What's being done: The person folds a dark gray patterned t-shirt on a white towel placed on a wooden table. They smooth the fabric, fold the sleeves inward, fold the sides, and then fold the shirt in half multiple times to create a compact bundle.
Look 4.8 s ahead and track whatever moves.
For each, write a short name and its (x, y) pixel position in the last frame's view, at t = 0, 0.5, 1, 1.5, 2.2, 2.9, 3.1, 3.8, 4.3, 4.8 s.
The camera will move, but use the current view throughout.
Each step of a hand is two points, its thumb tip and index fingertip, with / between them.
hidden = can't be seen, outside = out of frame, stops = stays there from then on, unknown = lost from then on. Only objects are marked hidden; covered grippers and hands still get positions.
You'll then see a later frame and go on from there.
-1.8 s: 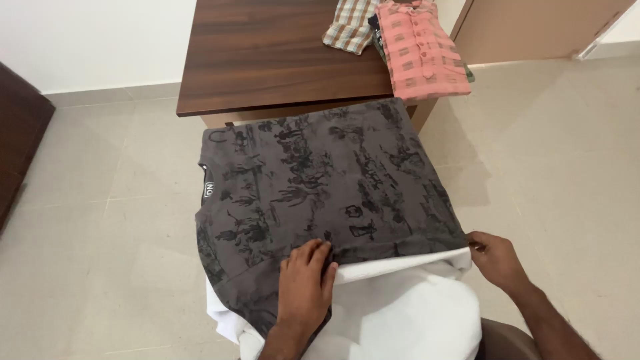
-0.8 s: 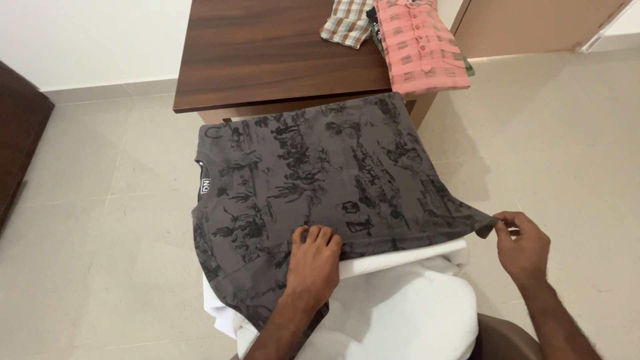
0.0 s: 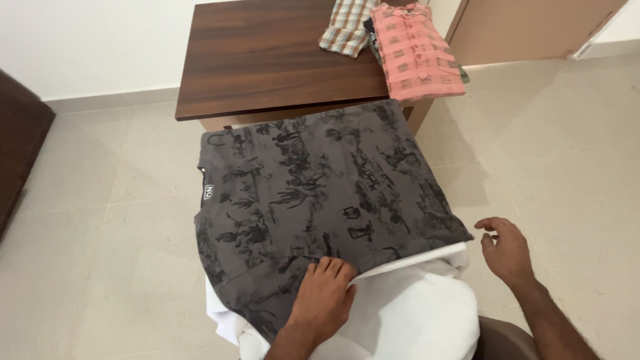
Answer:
dark gray patterned t-shirt: (320, 198) (320, 199) (316, 198) (314, 200) (317, 198) (317, 193) (319, 188) (317, 178) (322, 182) (319, 191)
left hand: (350, 288)/(351, 272) (304, 229)/(279, 202) (264, 238)/(234, 215) (284, 215)/(267, 188) (207, 207)/(192, 216) (303, 181)/(288, 154) (275, 168)/(260, 146) (283, 141)/(272, 119) (227, 144)/(199, 132) (279, 206)/(257, 180)
right hand: (486, 234)/(481, 224) (338, 227)/(343, 192) (429, 204)/(452, 183) (328, 218)/(327, 180) (403, 164)/(418, 144) (332, 186)/(335, 154) (331, 168)/(340, 139) (317, 141)/(321, 116) (385, 118)/(403, 100) (368, 182)/(384, 155)

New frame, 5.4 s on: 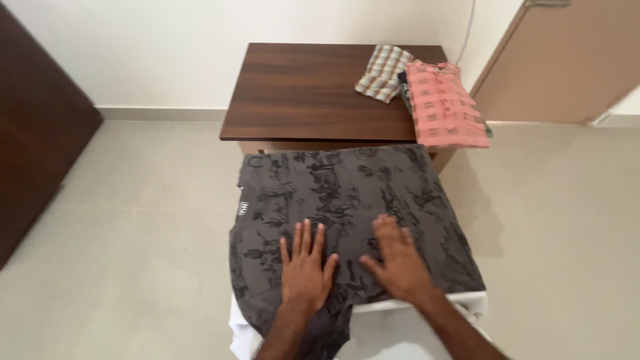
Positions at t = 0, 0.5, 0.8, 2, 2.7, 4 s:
left hand: (333, 251)/(313, 220) (285, 258)/(261, 233) (273, 259)/(243, 239) (225, 267)/(227, 268) (227, 256)/(222, 259) (260, 252)/(227, 247)
right hand: (367, 253)/(386, 218) (416, 257)/(436, 227) (437, 255)/(461, 230) (483, 272)/(471, 275) (483, 304)/(476, 297) (491, 246)/(482, 236)

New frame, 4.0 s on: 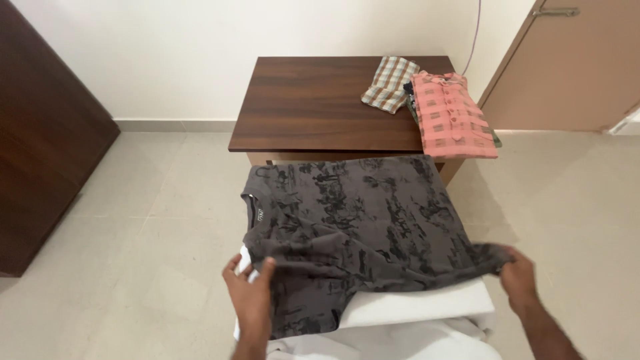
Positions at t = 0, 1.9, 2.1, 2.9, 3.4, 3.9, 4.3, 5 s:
dark gray patterned t-shirt: (355, 230) (378, 268) (367, 243) (355, 247) (356, 249) (352, 256) stops
left hand: (271, 260)/(239, 255) (142, 258)/(117, 203) (228, 165)/(223, 162) (254, 225)/(228, 220) (236, 279)/(229, 293) (227, 286)/(220, 298) (235, 297)/(225, 309) (229, 329)/(219, 335)
right hand: (503, 258)/(494, 247) (613, 124)/(611, 102) (516, 130)/(518, 108) (474, 238)/(466, 250) (498, 283)/(480, 289) (520, 298)/(502, 312) (533, 319)/(527, 318) (551, 327)/(538, 322)

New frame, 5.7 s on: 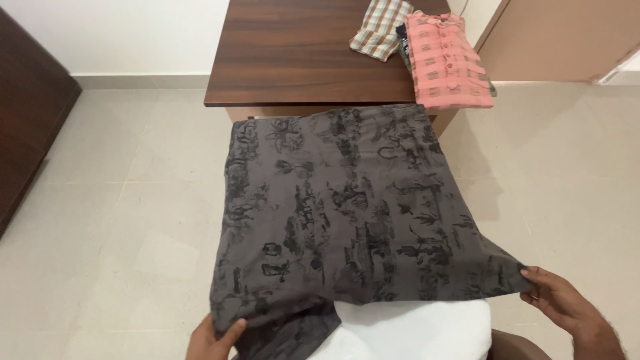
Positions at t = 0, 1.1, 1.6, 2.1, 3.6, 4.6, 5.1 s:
dark gray patterned t-shirt: (338, 212) (338, 209) (339, 210) (341, 187) (338, 178) (334, 179) (333, 181)
right hand: (524, 271)/(521, 272) (537, 289)/(531, 276) (558, 246)/(548, 245) (515, 187)/(513, 189) (507, 212)/(507, 210) (299, 189)/(299, 184) (291, 201)/(291, 193)

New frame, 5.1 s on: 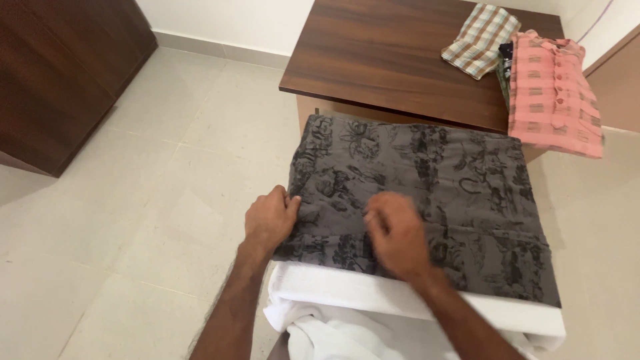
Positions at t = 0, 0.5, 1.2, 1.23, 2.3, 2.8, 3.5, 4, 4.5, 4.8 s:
dark gray patterned t-shirt: (415, 207) (411, 206) (417, 206) (418, 207) (414, 204) (403, 201) (413, 200) (406, 197) (416, 197) (409, 201)
left hand: (299, 199)/(286, 205) (296, 190)/(284, 191) (330, 245)/(312, 204) (331, 245)/(310, 203) (304, 228)/(277, 216) (270, 223)/(278, 234) (270, 234)/(279, 238) (261, 229)/(263, 233) (256, 228)/(249, 228) (344, 213)/(342, 191)
right hand: (370, 219)/(370, 211) (321, 296)/(315, 255) (378, 282)/(389, 245) (388, 279)/(404, 242) (563, 240)/(519, 246) (517, 253)/(498, 256) (389, 165)/(388, 152) (340, 143)/(347, 142) (379, 154)/(392, 144) (378, 200)/(401, 205)

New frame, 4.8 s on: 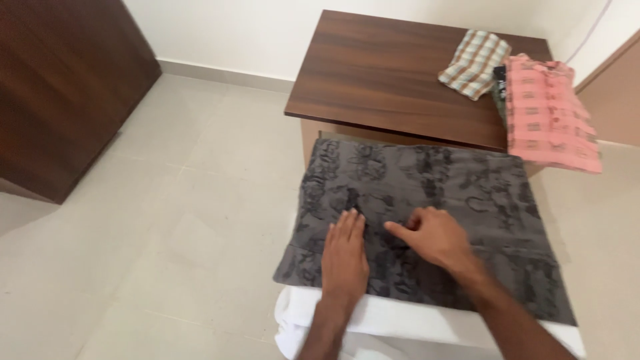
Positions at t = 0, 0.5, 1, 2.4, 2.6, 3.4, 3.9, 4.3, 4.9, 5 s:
dark gray patterned t-shirt: (420, 225) (433, 227) (438, 229) (436, 225) (438, 224) (437, 226) (434, 220) (433, 224) stops
left hand: (356, 239)/(354, 217) (371, 231)/(343, 201) (361, 237)/(341, 206) (313, 227)/(300, 215) (314, 227)/(300, 214) (315, 226)/(300, 214) (313, 223)/(300, 211) (311, 224)/(293, 207) (335, 196)/(336, 182) (340, 194)/(344, 172)
right hand: (390, 225)/(412, 229) (412, 224)/(421, 227) (353, 245)/(356, 213) (372, 185)/(377, 158) (369, 187)/(371, 163) (347, 222)/(351, 189) (363, 187)/(370, 158) (413, 194)/(421, 196) (404, 224)/(412, 219) (404, 225)/(413, 220)

